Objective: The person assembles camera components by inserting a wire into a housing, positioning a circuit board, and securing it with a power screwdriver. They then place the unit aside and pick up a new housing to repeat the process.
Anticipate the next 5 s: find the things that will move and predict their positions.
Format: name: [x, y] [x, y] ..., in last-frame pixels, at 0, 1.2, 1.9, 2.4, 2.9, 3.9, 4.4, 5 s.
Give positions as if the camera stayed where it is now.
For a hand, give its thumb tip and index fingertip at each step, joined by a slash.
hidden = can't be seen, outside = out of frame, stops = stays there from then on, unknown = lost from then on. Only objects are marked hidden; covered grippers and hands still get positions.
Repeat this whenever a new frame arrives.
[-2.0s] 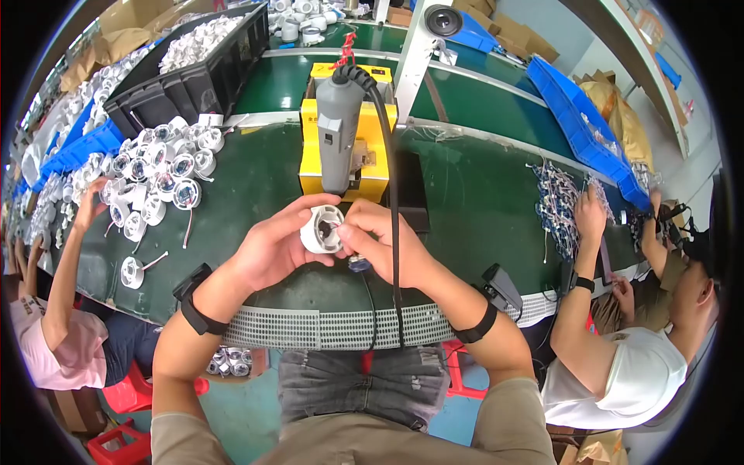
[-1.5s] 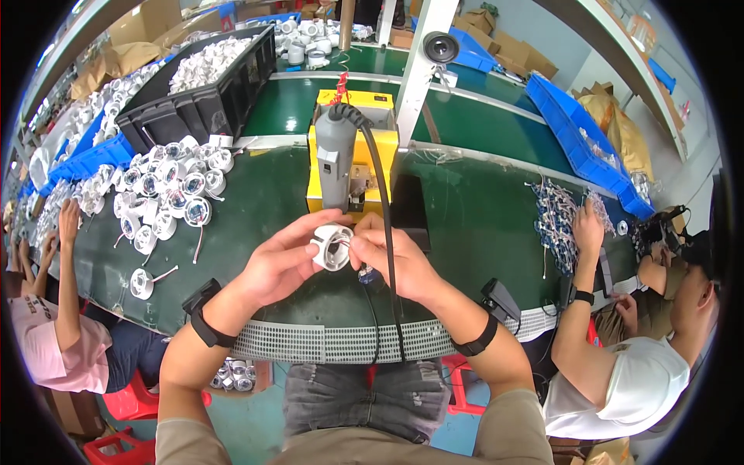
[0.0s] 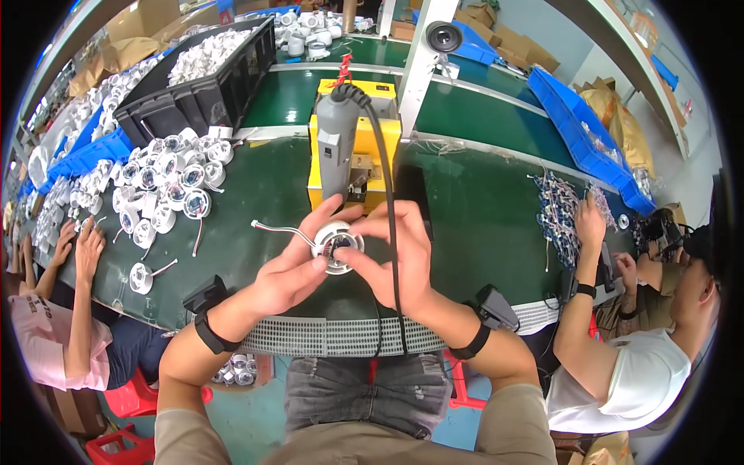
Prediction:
grey electric screwdriver: [336, 139] [418, 96] [414, 125] [390, 157] [376, 162] [331, 148] stops
white round camera housing with wire: [337, 248] [342, 250] [339, 246] [337, 247] [338, 246] [228, 194] stops
white round camera housing with wire: hidden hidden hidden hidden hidden [498, 202] [479, 188] [339, 231]
left hand: [324, 255]/[340, 198] [341, 244]/[353, 232] [337, 240]/[349, 231] [336, 239]/[347, 231] [337, 237]/[347, 228] [272, 220]/[283, 220] [302, 249]/[317, 254] [321, 232]/[339, 216]
right hand: [348, 250]/[355, 229] [390, 109]/[407, 92] [381, 139]/[395, 120] [354, 179]/[366, 151] [340, 187]/[349, 163] [402, 134]/[414, 125] [464, 196]/[483, 175] [330, 258]/[345, 210]

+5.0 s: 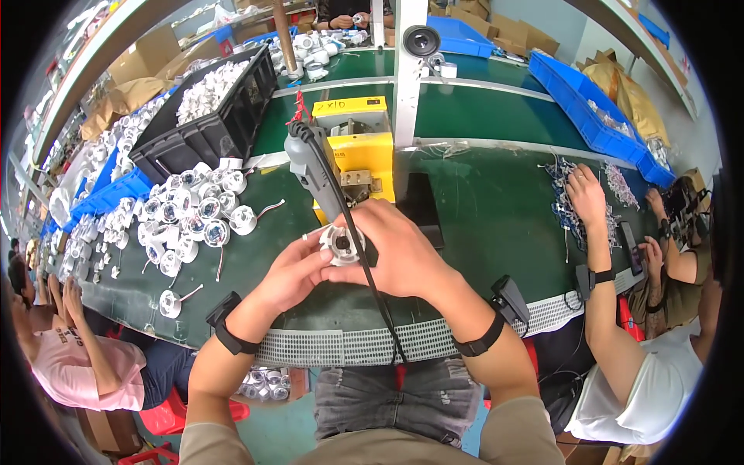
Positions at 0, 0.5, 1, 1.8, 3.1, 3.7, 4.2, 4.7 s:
grey electric screwdriver: [314, 169] [314, 169] [314, 169] [314, 169] [314, 169] [384, 107] [378, 108] [374, 162]
white round camera housing with wire: [342, 244] [330, 259] [319, 250] [321, 245] [329, 253] [335, 258] stops
left hand: [328, 247]/[346, 229] [325, 276]/[338, 235] [293, 227]/[326, 226] [291, 231]/[314, 215] [336, 244]/[347, 228] [344, 249]/[355, 242] stops
right hand: [338, 271]/[346, 224] [361, 236]/[353, 237] [350, 245]/[346, 238] [347, 246]/[350, 226] [340, 229]/[347, 204] [373, 122]/[386, 100] [370, 120]/[380, 106] [368, 174]/[375, 151]

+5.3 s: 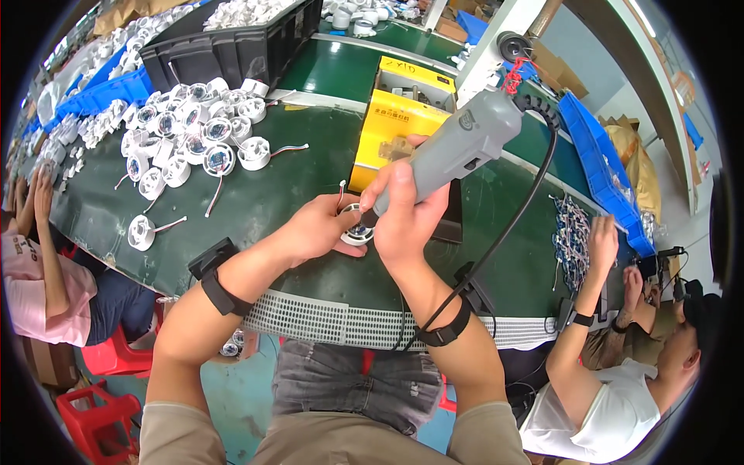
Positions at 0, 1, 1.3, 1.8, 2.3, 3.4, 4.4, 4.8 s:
grey electric screwdriver: [457, 149] [400, 120] stops
white round camera housing with wire: [356, 224] [213, 89] stops
white round camera housing with wire: hidden [508, 193] [493, 165] [353, 221] [347, 213] [355, 217] [352, 215] [362, 214]
left hand: [362, 210]/[371, 210] [303, 173]/[305, 158] [339, 228]/[346, 220] [333, 218]/[344, 182] [348, 239]/[352, 185] [341, 180]/[364, 190] [318, 197]/[342, 172] [340, 204]/[367, 174]
right hand: [404, 163]/[411, 139] [494, 190]/[521, 185] [475, 170]/[505, 159] [346, 242]/[378, 187] [374, 207]/[369, 197] [372, 221]/[381, 217] [368, 222]/[376, 207] [366, 230]/[382, 212]

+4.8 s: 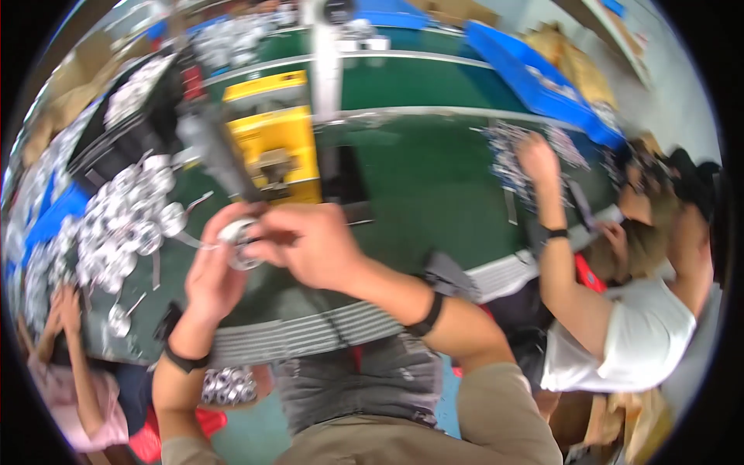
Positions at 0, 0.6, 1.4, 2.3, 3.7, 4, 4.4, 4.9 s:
grey electric screwdriver: [219, 151] [219, 151] [219, 151] [308, 77] [259, 146] [246, 154] [235, 160] [216, 165]
white round camera housing with wire: [242, 243] [219, 254] [262, 258] [235, 251] [230, 256] [226, 258] [245, 264] hidden
left hand: [219, 243]/[238, 205] [222, 234]/[249, 201] [254, 255]/[265, 231] [264, 239]/[273, 227] [266, 232]/[278, 227] [263, 233]/[275, 228] [250, 240]/[261, 227] [188, 227]/[177, 199]
right hand: [249, 255]/[257, 233] [258, 255]/[255, 231] [254, 244]/[256, 234] [281, 104]/[292, 83] [249, 179]/[253, 152] [240, 186]/[243, 163] [216, 211]/[228, 179] [213, 210]/[226, 170]

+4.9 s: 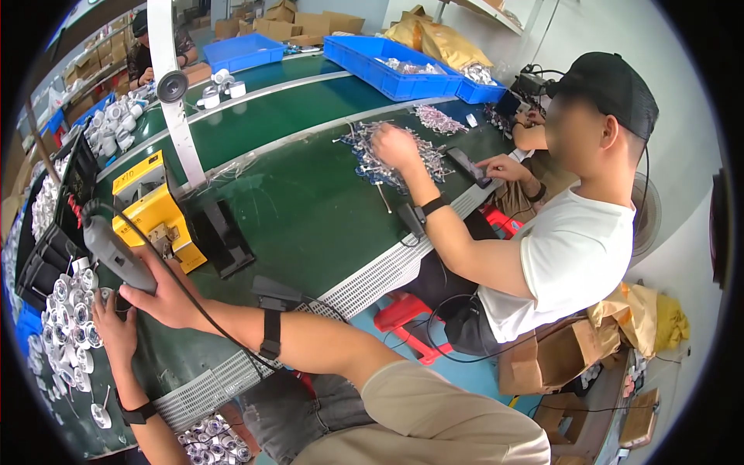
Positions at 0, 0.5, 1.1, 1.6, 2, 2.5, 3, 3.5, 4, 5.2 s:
grey electric screwdriver: [116, 253] [117, 254] [120, 255] [131, 257] [143, 253] [135, 261] [127, 272] stops
left hand: [124, 313]/[107, 290] [119, 312]/[103, 299] [122, 312]/[111, 301] [127, 313]/[116, 303] [128, 309]/[114, 294] [177, 322]/[172, 305] [186, 324]/[175, 294] stops
right hand: [127, 290]/[128, 255] [127, 289]/[128, 254] [133, 285]/[133, 253] [136, 289]/[136, 259] [133, 294]/[140, 267] [131, 300]/[136, 266] [128, 308]/[131, 272] stops

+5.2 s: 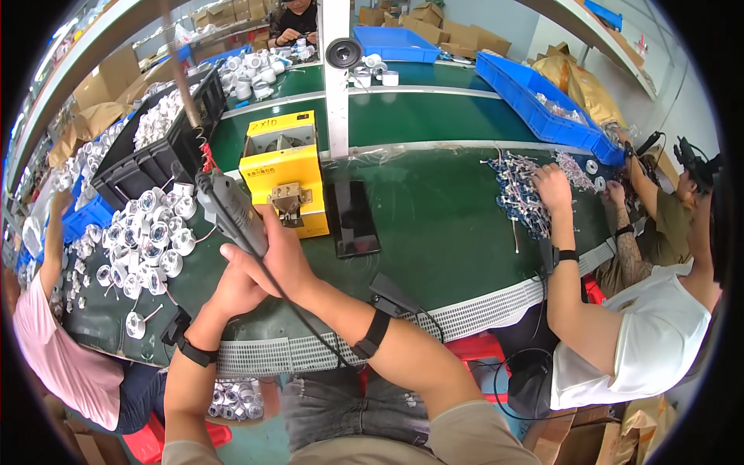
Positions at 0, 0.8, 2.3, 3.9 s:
grey electric screwdriver: [232, 214] [232, 209] [228, 206] [243, 190]
left hand: [277, 281]/[279, 252] [278, 282]/[282, 253] [263, 280]/[261, 246] [298, 289]/[284, 293]
right hand: [226, 254]/[245, 213] [229, 247]/[255, 207] [224, 245]/[246, 204] [403, 187]/[428, 163]

